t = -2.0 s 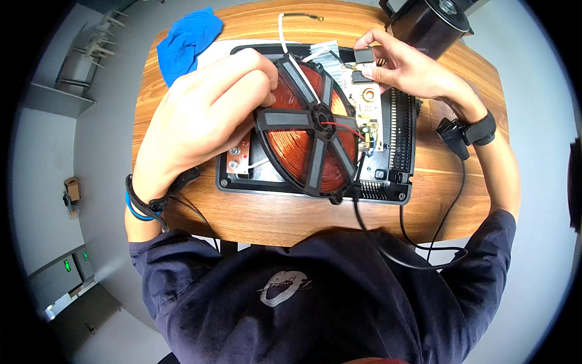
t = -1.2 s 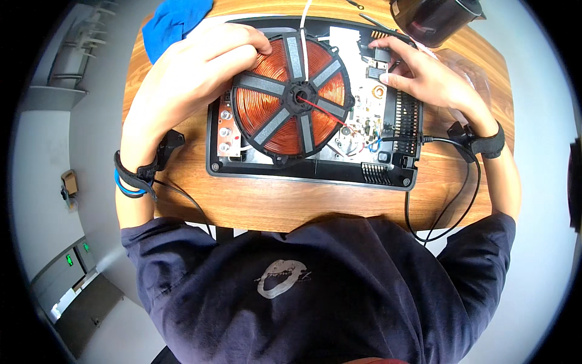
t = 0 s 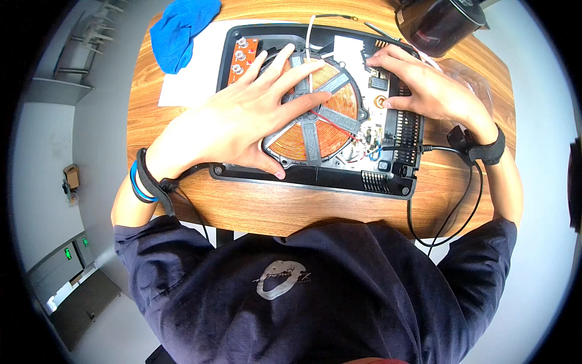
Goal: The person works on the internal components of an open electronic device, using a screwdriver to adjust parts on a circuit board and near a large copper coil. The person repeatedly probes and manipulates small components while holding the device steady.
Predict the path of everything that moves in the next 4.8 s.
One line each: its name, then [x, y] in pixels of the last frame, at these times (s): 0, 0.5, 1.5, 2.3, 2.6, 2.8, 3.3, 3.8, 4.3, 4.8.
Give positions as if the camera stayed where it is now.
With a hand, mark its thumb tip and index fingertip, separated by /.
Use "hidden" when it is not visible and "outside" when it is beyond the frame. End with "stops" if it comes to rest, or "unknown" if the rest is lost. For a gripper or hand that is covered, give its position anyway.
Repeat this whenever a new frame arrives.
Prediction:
circuit board with heat sink: [368, 106] [368, 118] stops
left hand: [273, 170]/[328, 93] [277, 171]/[337, 100] [272, 159]/[318, 93] [267, 158]/[316, 93] [268, 161]/[317, 93] [268, 162]/[317, 96] [268, 160]/[317, 109] [264, 161]/[317, 115] [261, 154]/[313, 113] [261, 159]/[315, 120]
right hand: [387, 101]/[367, 60] [378, 109]/[371, 81] [386, 96]/[370, 70] [386, 103]/[371, 76] [387, 97]/[370, 72] [389, 98]/[371, 73] [390, 98]/[373, 74] [392, 101]/[372, 78] [388, 97]/[369, 73] [386, 100]/[371, 73]

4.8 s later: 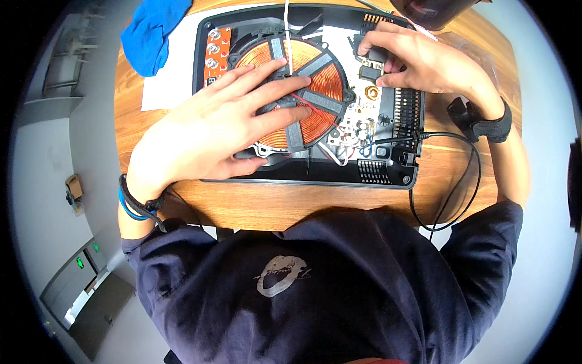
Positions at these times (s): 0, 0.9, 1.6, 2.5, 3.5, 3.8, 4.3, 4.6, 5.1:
round copper induction coil: [286, 94] [287, 92] [289, 100] [284, 112] [275, 97] [276, 100] [281, 100] [282, 107] [279, 103]
circuit board with heat sink: [362, 96] [359, 99] [358, 105] [364, 123] [349, 93] [352, 90] [356, 89] [359, 101] [358, 102]
left hand: [248, 155]/[301, 109] [279, 163]/[351, 110] [275, 154]/[347, 97] [290, 165]/[343, 142] [244, 164]/[328, 108] [244, 159]/[329, 101] [246, 155]/[336, 99] [256, 159]/[338, 105] [241, 154]/[293, 74]
right hand: [381, 79]/[363, 51] [384, 68]/[368, 44] [379, 96]/[368, 63] [394, 111]/[385, 81] [381, 70]/[359, 51] [383, 64]/[363, 50] [387, 65]/[369, 52] [394, 79]/[370, 59] [394, 89]/[371, 62]

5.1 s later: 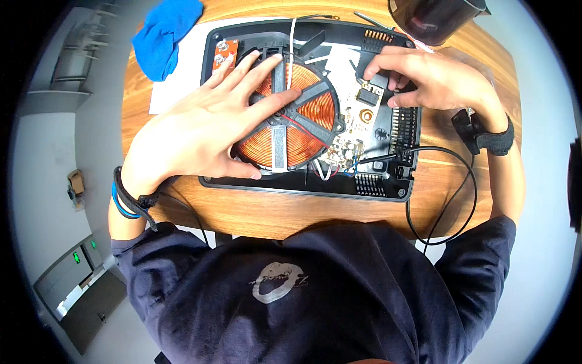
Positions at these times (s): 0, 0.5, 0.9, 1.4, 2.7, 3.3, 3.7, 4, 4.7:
round copper induction coil: [281, 115] [284, 113] [288, 108] [287, 109] [292, 108] [288, 113] [283, 113] [284, 119] [284, 128]
left hand: [243, 162]/[295, 87] [235, 163]/[281, 73] [242, 158]/[280, 69] [240, 159]/[276, 70] [248, 158]/[278, 75] [239, 164]/[256, 88] [232, 163]/[250, 89] [229, 163]/[251, 94] [238, 181]/[250, 106]
right hand: [393, 104]/[371, 78] [393, 100]/[375, 79] [396, 93]/[373, 68] [389, 87]/[366, 61] [401, 103]/[391, 75] [395, 97]/[383, 68] [385, 95]/[376, 68] [386, 96]/[379, 76] [394, 99]/[377, 76]

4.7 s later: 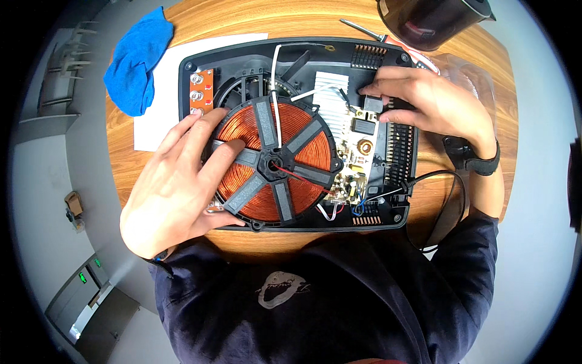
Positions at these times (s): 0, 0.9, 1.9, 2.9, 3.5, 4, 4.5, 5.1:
round copper induction coil: [274, 163] [270, 158] [266, 160] [261, 144] [261, 145] [261, 145] [259, 148] [257, 156]
circuit board with heat sink: [354, 147] [351, 146] [355, 150] [351, 133] [350, 134] [350, 134] [349, 135] [346, 138]
left hand: [233, 221]/[234, 145] [219, 206]/[234, 140] [218, 212]/[224, 142] [220, 210]/[222, 122] [218, 210]/[221, 124] [221, 213]/[220, 124] [225, 219]/[216, 128] [229, 234]/[213, 140]
right hand: [388, 116]/[369, 91] [390, 118]/[372, 88] [384, 120]/[377, 89] [387, 101]/[371, 77] [385, 105]/[366, 76] [385, 106]/[366, 77] [382, 101]/[365, 78] [377, 100]/[358, 77]

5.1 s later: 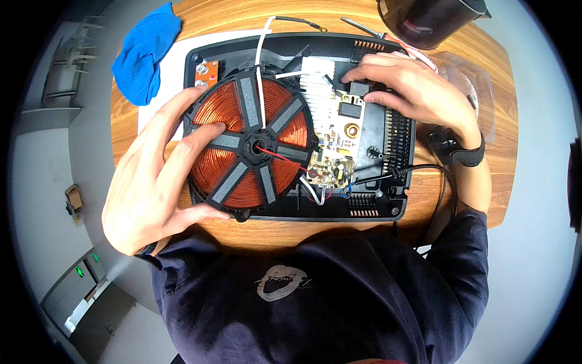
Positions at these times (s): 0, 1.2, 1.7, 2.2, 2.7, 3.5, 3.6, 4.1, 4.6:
left hand: [222, 220]/[210, 126] [213, 198]/[218, 128] [213, 198]/[221, 125] [212, 197]/[220, 125] [210, 197]/[222, 124] [241, 181]/[244, 146] [240, 181]/[242, 148] [239, 180]/[237, 151] [239, 179]/[237, 153]
right hand: [369, 94]/[350, 73] [372, 110]/[352, 85] [367, 105]/[350, 80] [366, 104]/[350, 80] [365, 105]/[349, 80] [467, 102]/[470, 95] [465, 111]/[470, 101] [461, 112]/[466, 101] [461, 120]/[464, 106]

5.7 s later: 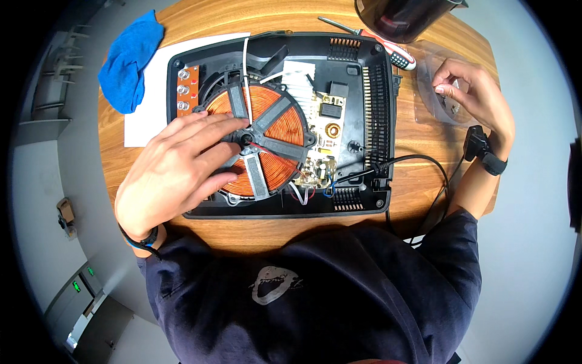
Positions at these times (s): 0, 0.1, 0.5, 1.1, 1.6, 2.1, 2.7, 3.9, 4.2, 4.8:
red and white screwdriver: [373, 37] [373, 37] [373, 37] [373, 37] [373, 37] [373, 37] [373, 36] [389, 51] [379, 69] [376, 71]
small metal screw: [434, 88] [433, 90] [430, 88] [429, 88] [347, 74] [296, 87] [283, 73] [297, 80] [308, 80] [307, 79]
left hand: [231, 183]/[221, 154] [231, 183]/[221, 154] [230, 182]/[221, 154] [232, 180]/[223, 153] [263, 127]/[274, 96] [286, 91]/[286, 77] [274, 81]/[271, 67] [291, 88]/[285, 80] [299, 90]/[293, 82] [293, 88]/[288, 80]
right hand: [438, 92]/[440, 83] [437, 93]/[437, 84] [434, 92]/[433, 84] [435, 89]/[433, 75] [367, 80]/[361, 72] [312, 94]/[317, 86] [392, 37]/[400, 30] [405, 65]/[416, 48] [397, 87]/[406, 65] [395, 88]/[404, 66]

